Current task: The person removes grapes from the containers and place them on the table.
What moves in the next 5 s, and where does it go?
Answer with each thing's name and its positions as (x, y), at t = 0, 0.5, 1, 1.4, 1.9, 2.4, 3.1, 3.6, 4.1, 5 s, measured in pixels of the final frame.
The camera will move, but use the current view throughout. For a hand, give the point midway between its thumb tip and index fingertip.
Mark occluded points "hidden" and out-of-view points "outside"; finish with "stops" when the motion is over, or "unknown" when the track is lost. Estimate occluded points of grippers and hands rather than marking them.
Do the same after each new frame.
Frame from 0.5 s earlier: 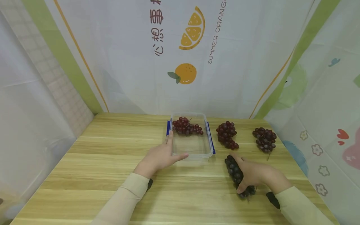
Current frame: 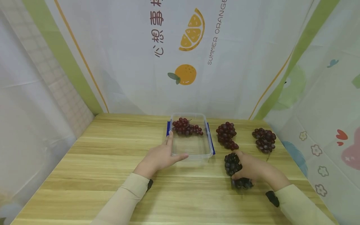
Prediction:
right hand: (230, 164) (232, 166) (233, 171) (229, 162) (222, 154) (214, 143) (194, 132) (182, 131) (182, 130) (186, 138)

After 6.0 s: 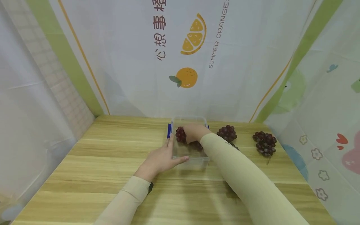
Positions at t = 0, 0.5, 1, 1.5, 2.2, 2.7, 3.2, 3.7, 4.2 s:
bunch of red grapes: (187, 139) (188, 142) (189, 141) (189, 140) (193, 138) (203, 128) (236, 127) (289, 135) hidden
right hand: (185, 140) (186, 138) (185, 132) (189, 132) (195, 127) (211, 115) (247, 117) (301, 126) unknown

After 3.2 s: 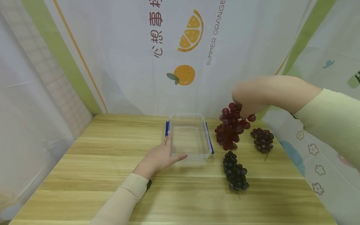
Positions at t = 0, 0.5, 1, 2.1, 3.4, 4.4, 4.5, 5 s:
bunch of red grapes: (233, 124) (286, 131) hidden (288, 161) hidden (272, 168) (272, 169) (272, 177)
right hand: (244, 114) (298, 122) unknown

